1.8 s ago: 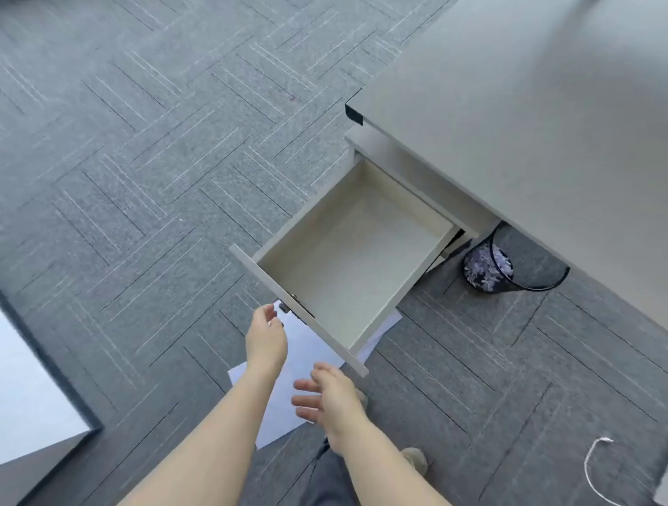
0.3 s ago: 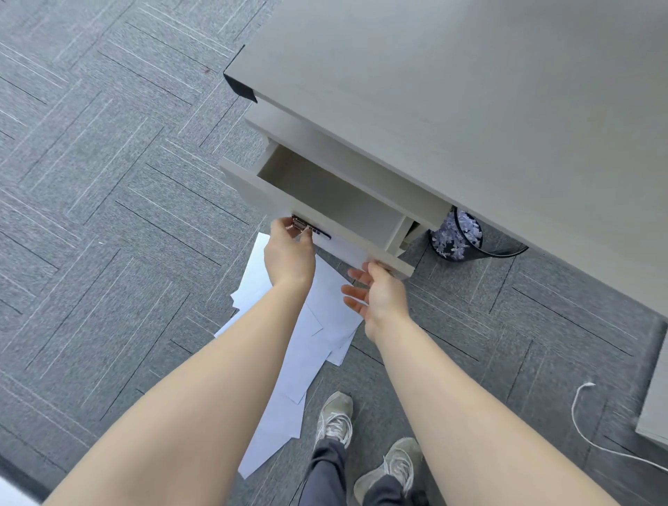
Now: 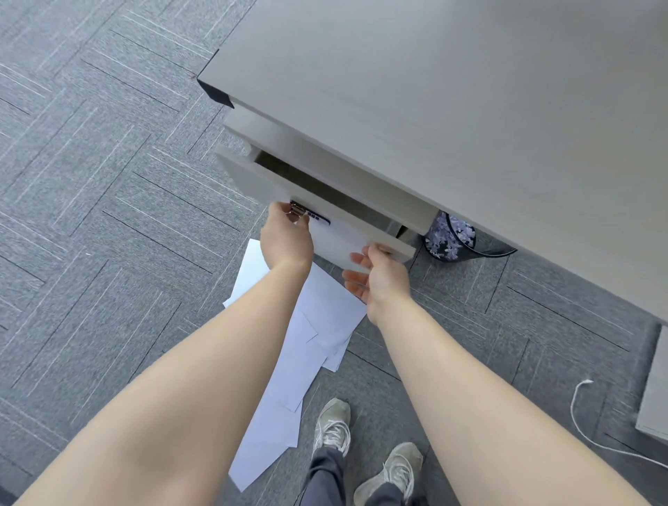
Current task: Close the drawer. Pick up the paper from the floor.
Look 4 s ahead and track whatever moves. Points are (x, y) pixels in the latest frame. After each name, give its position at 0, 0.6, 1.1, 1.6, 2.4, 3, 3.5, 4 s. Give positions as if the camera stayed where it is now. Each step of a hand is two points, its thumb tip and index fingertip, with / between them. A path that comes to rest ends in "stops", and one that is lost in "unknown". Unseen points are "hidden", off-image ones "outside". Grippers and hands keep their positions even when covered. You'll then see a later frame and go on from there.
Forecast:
grey drawer with black lock: (316, 214) (332, 202) (334, 202) (334, 201) (330, 200) (330, 200) hidden hidden
stack of white paper sheets: (297, 349) (297, 349) (297, 349) (297, 349) (297, 349) (297, 349) (297, 349) (251, 386)
left hand: (301, 214)/(292, 210) (311, 194)/(301, 194) (298, 197)/(296, 200) (309, 192)/(307, 210) (234, 271)/(234, 270) (240, 385)/(238, 384) (253, 381)/(243, 385) (251, 376)/(237, 380)
right hand: (373, 248)/(361, 250) (385, 225)/(372, 229) (386, 222)/(372, 226) (382, 218)/(369, 222) (291, 247)/(282, 248) (277, 320)/(273, 319) (277, 332)/(277, 326) (273, 329)/(281, 325)

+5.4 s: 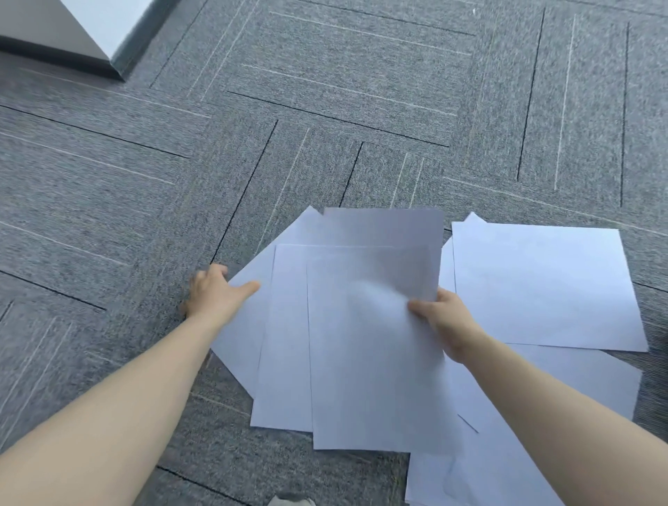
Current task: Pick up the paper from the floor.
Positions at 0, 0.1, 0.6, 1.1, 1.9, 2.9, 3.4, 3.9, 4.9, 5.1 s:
stack of white paper sheets: (365, 334) (365, 331) (369, 311) (381, 315) (336, 307) (377, 324) (375, 324) (387, 351) (421, 361) (425, 359)
left hand: (257, 284)/(226, 275) (263, 283)/(242, 288) (292, 292)/(287, 290) (336, 312)/(329, 296) (281, 306)/(278, 293) (303, 312)/(301, 299) (306, 312)/(304, 300) (319, 324)/(323, 310) (354, 326)/(354, 311) (353, 324)/(355, 310)
right hand: (410, 308)/(401, 297) (408, 306)/(400, 295) (420, 286)/(415, 277) (427, 285)/(417, 277) (488, 319)/(482, 284) (482, 355)/(527, 363) (489, 356)/(517, 363) (559, 406)/(563, 417) (611, 444)/(613, 437) (602, 426)/(636, 402)

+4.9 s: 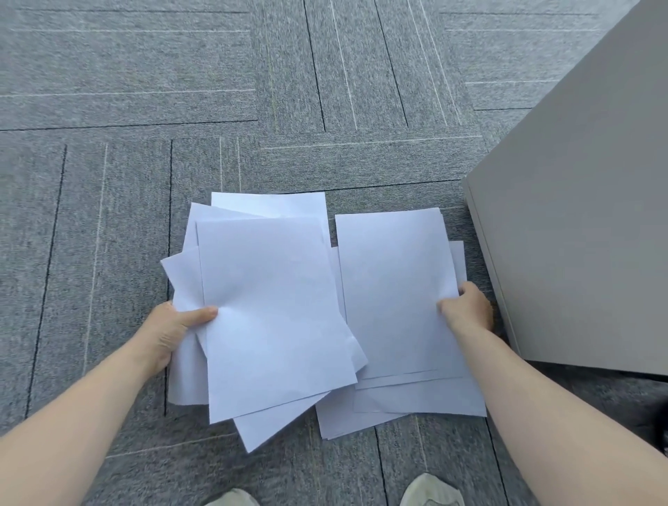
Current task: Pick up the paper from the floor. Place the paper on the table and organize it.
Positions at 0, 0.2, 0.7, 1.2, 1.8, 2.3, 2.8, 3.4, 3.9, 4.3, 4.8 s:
stack of white paper sheets: (303, 316) (304, 312) (279, 304) (280, 316) (295, 278) (281, 292) (272, 292) (273, 220) hidden hidden hidden
left hand: (217, 314)/(217, 301) (215, 312)/(216, 299) (179, 308)/(185, 297) (188, 319)/(189, 307) (187, 315)/(178, 299) (196, 306)/(206, 302) (230, 305)/(222, 287) (213, 236)/(209, 209) unknown
right hand: (450, 307)/(450, 301) (439, 296)/(455, 267) (400, 311)/(412, 296) (394, 300)/(402, 299) (404, 198)/(392, 186) (328, 265)/(321, 250) (313, 269)/(305, 260) (336, 206)/(337, 183) unknown

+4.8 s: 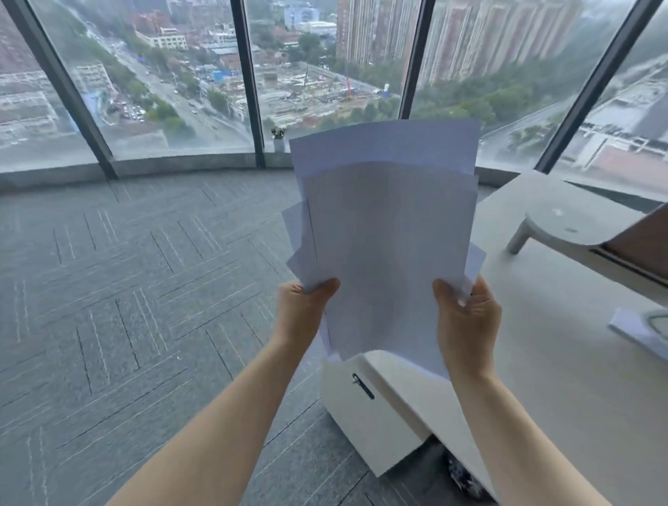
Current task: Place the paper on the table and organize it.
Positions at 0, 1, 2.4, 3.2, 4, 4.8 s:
stack of white paper sheets: (384, 248) (524, 302) (571, 309) (580, 341) (588, 350) (594, 352)
left hand: (339, 284)/(337, 289) (481, 301)/(481, 297) (522, 299)/(508, 299) (492, 289)/(493, 285) (534, 305)/(522, 300) (536, 281)/(529, 283)
right hand: (439, 285)/(439, 284) (566, 336)/(566, 336) (655, 328)/outside (654, 371)/outside outside outside

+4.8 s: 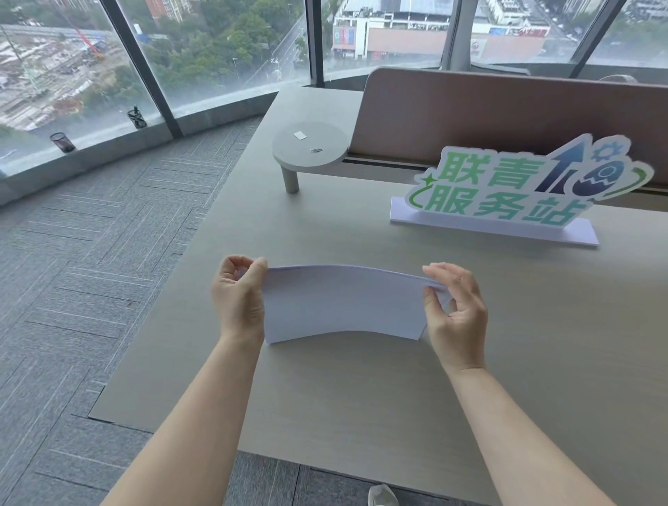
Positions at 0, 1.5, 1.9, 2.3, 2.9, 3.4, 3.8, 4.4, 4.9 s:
stack of white paper sheets: (347, 300) (347, 293) (349, 291) (350, 291) (339, 271) (329, 284) (298, 286) (284, 278) (269, 281)
left hand: (264, 258)/(256, 266) (285, 289)/(279, 273) (289, 302)/(285, 292) (290, 309)/(290, 313) (305, 315)/(305, 314) (244, 307)/(243, 295) (234, 318)/(238, 304) (227, 309)/(232, 296) (214, 303)/(223, 294)
right hand: (431, 289)/(427, 268) (414, 294)/(414, 282) (415, 306)/(411, 297) (412, 309)/(406, 303) (382, 298)/(378, 294) (373, 295)/(375, 306) (344, 284)/(338, 287) (329, 287)/(324, 293) (314, 285)/(316, 295)

